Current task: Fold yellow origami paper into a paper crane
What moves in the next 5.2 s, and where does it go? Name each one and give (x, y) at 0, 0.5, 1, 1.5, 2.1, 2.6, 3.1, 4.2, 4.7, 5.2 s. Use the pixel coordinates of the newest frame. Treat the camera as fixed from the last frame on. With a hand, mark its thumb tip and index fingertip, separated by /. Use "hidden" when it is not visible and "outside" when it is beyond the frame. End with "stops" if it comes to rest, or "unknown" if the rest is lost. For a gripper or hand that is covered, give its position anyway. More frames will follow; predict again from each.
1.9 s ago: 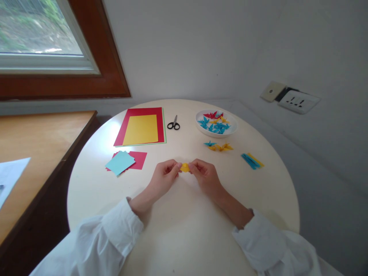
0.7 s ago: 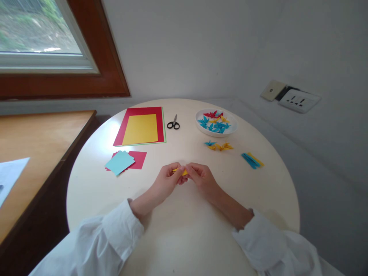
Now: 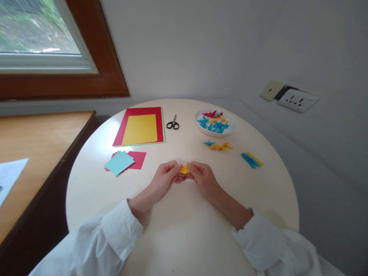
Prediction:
small folded yellow origami paper: (185, 169) (187, 165) (185, 167) (183, 161) stops
left hand: (184, 163)/(176, 177) (180, 160)/(171, 168) (188, 168)/(184, 169) (185, 165)/(181, 163) (184, 166)/(181, 166) (183, 167)/(182, 168) (180, 168)/(183, 168) (182, 169)/(181, 169) (182, 168)/(179, 169) (182, 167)/(176, 169)
right hand: (186, 164)/(185, 175) (190, 159)/(190, 172) (187, 161)/(188, 175) (189, 162)/(190, 157) (186, 166)/(186, 165) (185, 167)/(187, 167) (185, 168)/(186, 168) (184, 167)/(186, 169) (184, 167)/(186, 169) (184, 166)/(192, 162)

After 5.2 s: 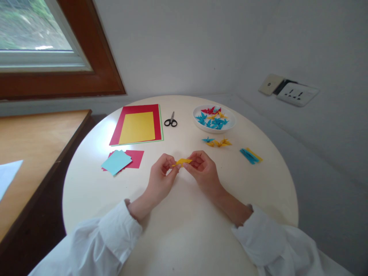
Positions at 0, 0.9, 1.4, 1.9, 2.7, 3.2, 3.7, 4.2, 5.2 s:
left hand: (180, 165)/(174, 167) (181, 163)/(181, 172) (184, 164)/(178, 175) (182, 161)/(180, 176) (180, 159)/(178, 174) (182, 161)/(183, 169) (183, 163)/(181, 171) (186, 163)/(183, 169) (183, 162)/(179, 161)
right hand: (183, 164)/(191, 160) (181, 167)/(187, 162) (183, 161)/(189, 177) (183, 162)/(190, 180) (185, 158)/(190, 177) (181, 163)/(183, 178) (182, 164)/(186, 173) (182, 164)/(186, 173) (180, 168)/(181, 164)

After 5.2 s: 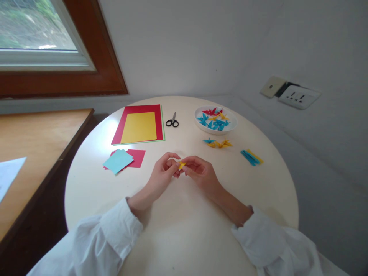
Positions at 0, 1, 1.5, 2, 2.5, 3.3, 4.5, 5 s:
left hand: (184, 162)/(180, 161) (186, 166)/(182, 165) (183, 165)/(182, 166) (182, 164)/(181, 165) (182, 164)/(181, 166) (181, 164)/(178, 166) (181, 164)/(180, 172) (187, 162)/(182, 174)
right hand: (181, 168)/(182, 164) (184, 164)/(186, 165) (184, 164)/(185, 165) (184, 165)/(185, 166) (184, 166)/(185, 166) (184, 166)/(187, 166) (185, 164)/(187, 159) (185, 159)/(189, 177)

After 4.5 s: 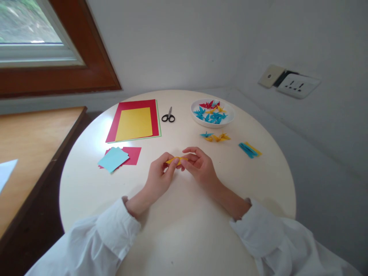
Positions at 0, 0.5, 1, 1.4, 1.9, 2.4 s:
right hand: (181, 160)/(184, 154) (181, 154)/(187, 172) (181, 155)/(185, 172) (182, 154)/(184, 172) (182, 154)/(185, 173) (181, 156)/(182, 160)

